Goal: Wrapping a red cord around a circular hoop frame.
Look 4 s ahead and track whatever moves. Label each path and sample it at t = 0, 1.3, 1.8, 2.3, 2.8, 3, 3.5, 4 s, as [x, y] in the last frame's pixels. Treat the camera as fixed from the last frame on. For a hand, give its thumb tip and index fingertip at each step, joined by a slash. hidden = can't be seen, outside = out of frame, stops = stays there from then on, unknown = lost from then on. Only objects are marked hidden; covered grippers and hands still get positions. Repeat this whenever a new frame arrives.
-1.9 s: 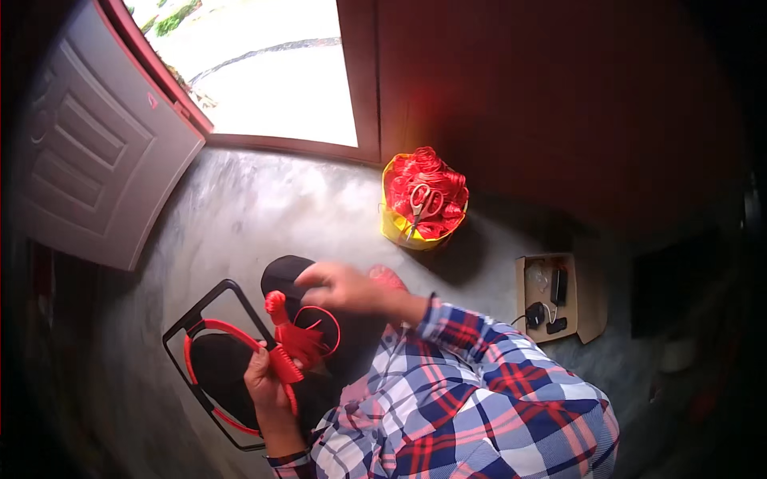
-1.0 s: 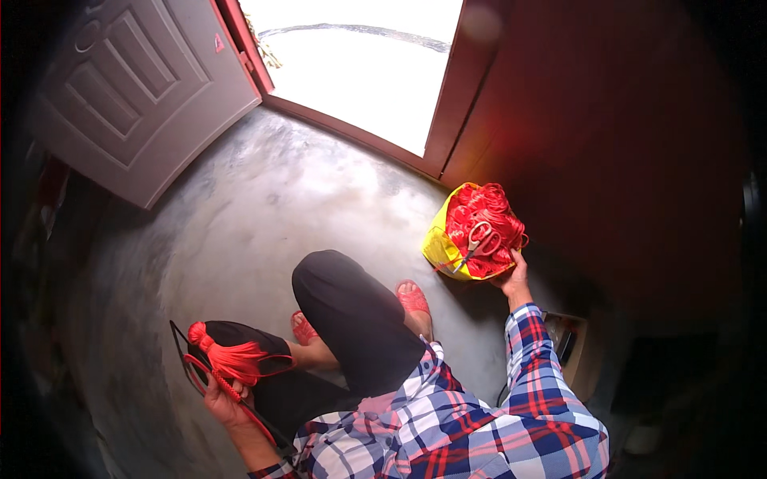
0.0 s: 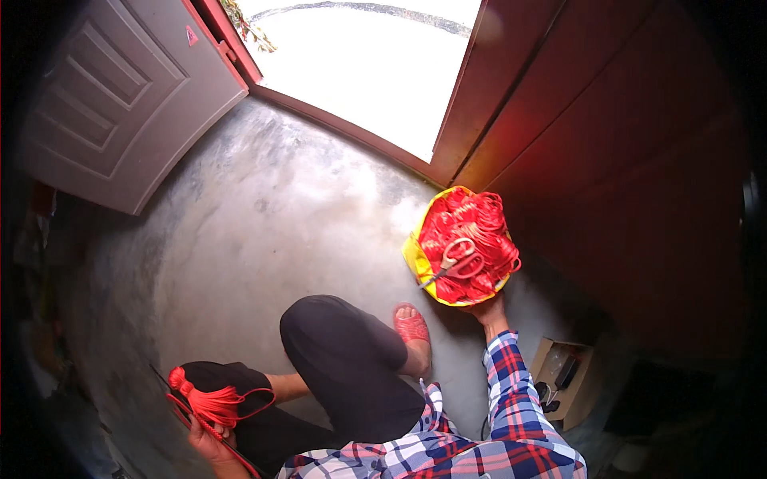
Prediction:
black metal frame with red-wrapped hoop: [206, 425] [201, 416] [149, 412] [115, 339] [120, 337] [101, 309] [222, 315] [199, 321]
bundle of red cord: [206, 399] [228, 388] [182, 399] [118, 273] [158, 260] [125, 251] [242, 289] [199, 283]
yellow bag of red cord with scissors on top: [463, 248] [321, 175] stops
left hand: [188, 414]/[197, 402] [197, 403]/[208, 391] [152, 416]/[168, 398] [89, 304]/[102, 290] [138, 297]/[153, 269] [99, 297]/[114, 269] [209, 305]/[223, 292] [171, 303]/[184, 291]
right hand: [473, 288]/[475, 266] [394, 249]/[395, 252] [215, 173]/[218, 181] [254, 268]/[264, 244] [266, 261]/[272, 237] [288, 260]/[298, 239] [315, 264]/[329, 246] [285, 288]/[296, 272]

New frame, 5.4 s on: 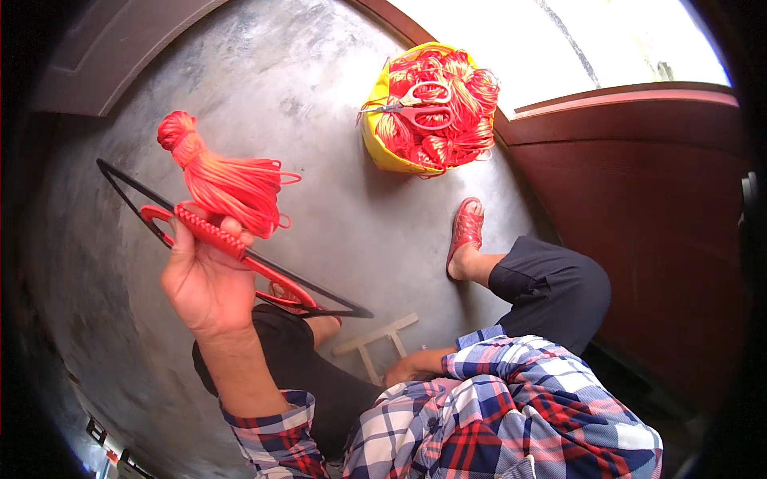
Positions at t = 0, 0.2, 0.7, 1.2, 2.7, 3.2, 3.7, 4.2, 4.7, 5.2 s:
black metal frame with red-wrapped hoop: [228, 251] [219, 205] [176, 219] [239, 253] [288, 283] [299, 273] [268, 369] [238, 348] [272, 306] [260, 339]
bundle of red cord: [222, 180] [217, 138] [185, 139] [229, 170] [306, 237] [331, 231] [402, 299] [321, 292] [356, 280] [347, 302]
small wooden stool: [380, 347] [381, 349] [393, 343] hidden hidden hidden hidden hidden [390, 325] hidden
left hand: [169, 223]/[184, 204] [166, 174]/[183, 154] [141, 180]/[157, 160] [176, 211]/[194, 198] [266, 267]/[282, 256] [286, 252]/[300, 248] [341, 351]/[369, 316] [286, 317]/[292, 306] [323, 290]/[332, 282] [315, 323]/[320, 312]
right hand: [400, 400]/[396, 396] [396, 405]/[391, 402] [420, 386]/[407, 388] [338, 349]/[330, 343] [352, 267]/[348, 248] [366, 200]/[371, 185] [350, 175]/[353, 169] [351, 166]/[353, 162] [490, 109]/[485, 111] [448, 135]/[447, 143]

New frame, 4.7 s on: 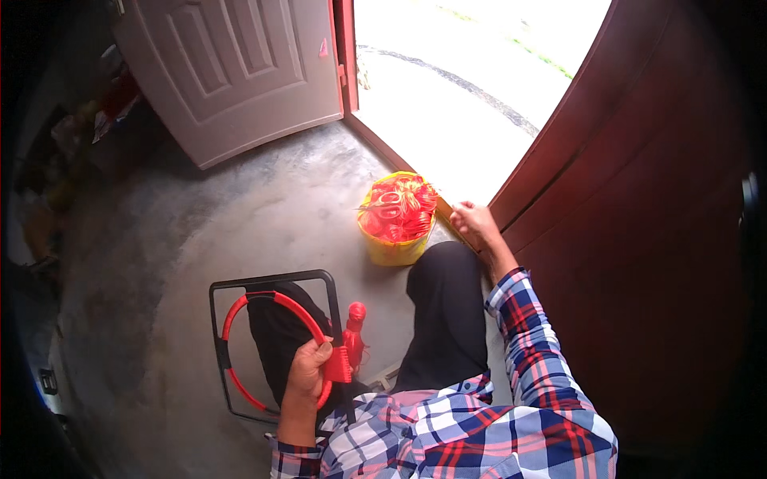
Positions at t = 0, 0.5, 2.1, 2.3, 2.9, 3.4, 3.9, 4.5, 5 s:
black metal frame with red-wrapped hoop: [278, 350] [261, 372] [236, 334] [244, 338] [243, 336] [248, 336] [244, 340] [241, 330] [247, 339]
bundle of red cord: [354, 335] [345, 352] [337, 270] [346, 297] [341, 320] [342, 316] [492, 259] [278, 312] [275, 311]
yellow bag of red cord with scissors on top: [398, 218] [403, 219] [417, 220] stops
left hand: [325, 340]/[333, 338] [315, 366]/[320, 360] [284, 306]/[293, 302] [300, 315]/[310, 310] [289, 326]/[302, 305] [291, 324]/[301, 301] [287, 311]/[295, 302] [284, 319]/[274, 293] [301, 310]/[308, 305]
right hand: [450, 204]/[449, 209] [430, 242]/[431, 249] [339, 245]/[327, 250] [328, 290]/[329, 293] [321, 315]/[329, 321] [322, 312]/[330, 318] [502, 224]/[493, 233] [297, 307]/[276, 286] [324, 328]/[317, 309]

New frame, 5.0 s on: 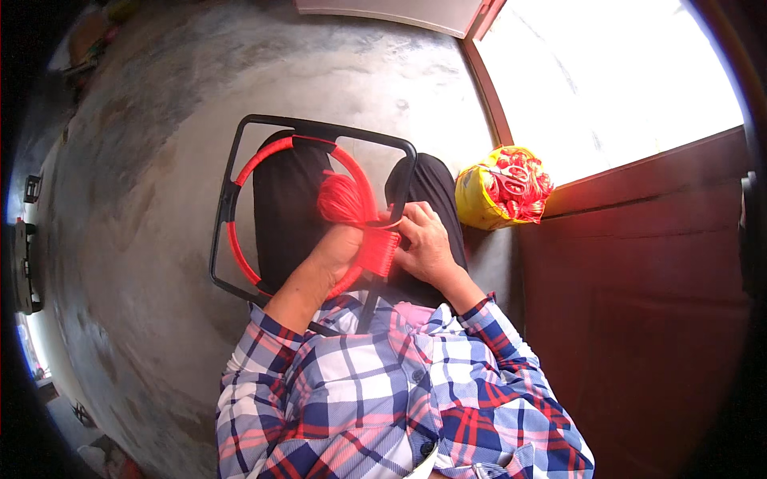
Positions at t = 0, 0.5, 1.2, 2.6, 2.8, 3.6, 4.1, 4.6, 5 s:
bundle of red cord: [348, 201] [465, 223] [427, 250] [408, 252] [359, 209] [541, 241] [471, 250] [508, 264] [488, 262]
left hand: [384, 218]/[391, 216] [368, 221]/[378, 208] [374, 228]/[383, 216] [361, 204]/[375, 200] [357, 209]/[354, 204] [349, 193]/[380, 194] [351, 219]/[383, 206] [358, 218]/[378, 212] [361, 226]/[381, 213]
right hand: [390, 243]/[395, 223] [509, 221]/[485, 204] [416, 232]/[419, 229] [418, 224]/[415, 187] [393, 222]/[399, 181] [560, 221]/[557, 213] [459, 238]/[462, 242] [531, 243]/[529, 252] [491, 238]/[492, 243]

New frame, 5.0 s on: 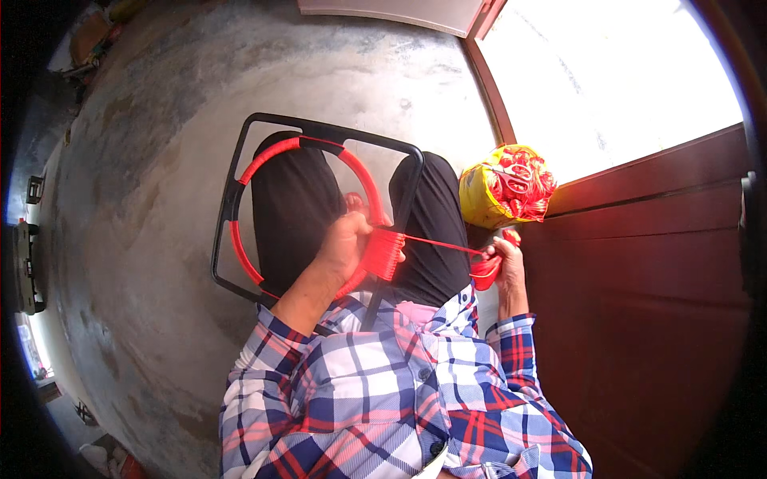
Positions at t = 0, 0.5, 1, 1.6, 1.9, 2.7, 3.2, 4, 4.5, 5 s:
bundle of red cord: [493, 261] [433, 237] [470, 213] [358, 187] [360, 197] [443, 241] [455, 257] [412, 232] [405, 222] [520, 238]
left hand: [365, 227]/[385, 214] [370, 222]/[386, 216] [371, 217]/[385, 202] [359, 225]/[365, 196] [378, 227]/[390, 205] [378, 228]/[388, 215] [390, 227]/[385, 209] [357, 202]/[373, 204] [364, 219]/[372, 218] [361, 197]/[381, 199]
right hand: [496, 237]/[496, 242] [417, 232]/[419, 232] [453, 200]/[458, 178] [415, 218]/[421, 205] [401, 232]/[406, 213] [425, 235]/[424, 225] [453, 246]/[449, 237] [423, 213]/[420, 193] [414, 240]/[413, 218] [538, 205]/[522, 195]

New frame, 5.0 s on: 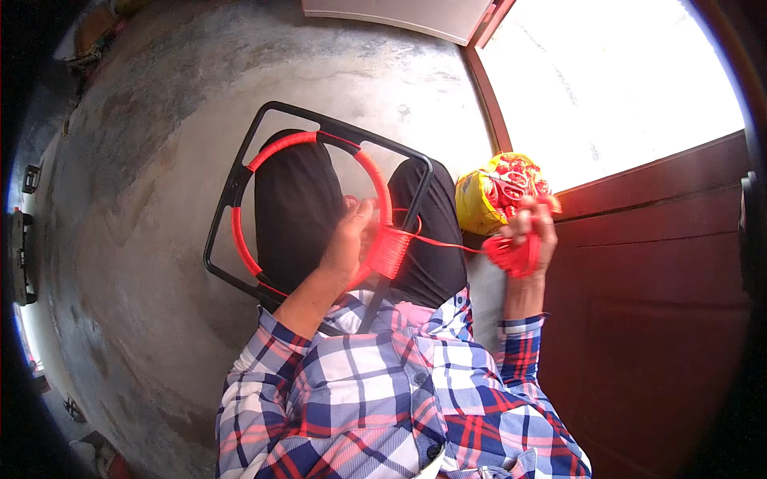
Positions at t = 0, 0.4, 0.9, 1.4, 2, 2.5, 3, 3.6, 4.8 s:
black metal frame with red-wrapped hoop: [312, 213] [311, 215] [310, 218] [313, 215] [312, 216] [302, 219] stops
bundle of red cord: [518, 245] [453, 255] [450, 243] [441, 256] [435, 253] [430, 255] [500, 241] [359, 189] [455, 256]
left hand: [363, 200]/[382, 203] [362, 213]/[383, 217] [373, 231]/[391, 227] [370, 235]/[392, 227] [370, 225]/[383, 211] [365, 225]/[364, 207] [361, 222]/[373, 214] [355, 230]/[358, 201] [365, 214]/[366, 206]
right hand: [537, 214]/[522, 204] [433, 241]/[437, 246] [465, 215]/[460, 229] [427, 243]/[436, 252] [420, 238]/[426, 253] [416, 242]/[419, 251] [514, 218]/[506, 213] [407, 210]/[417, 192] [517, 240]/[491, 244]

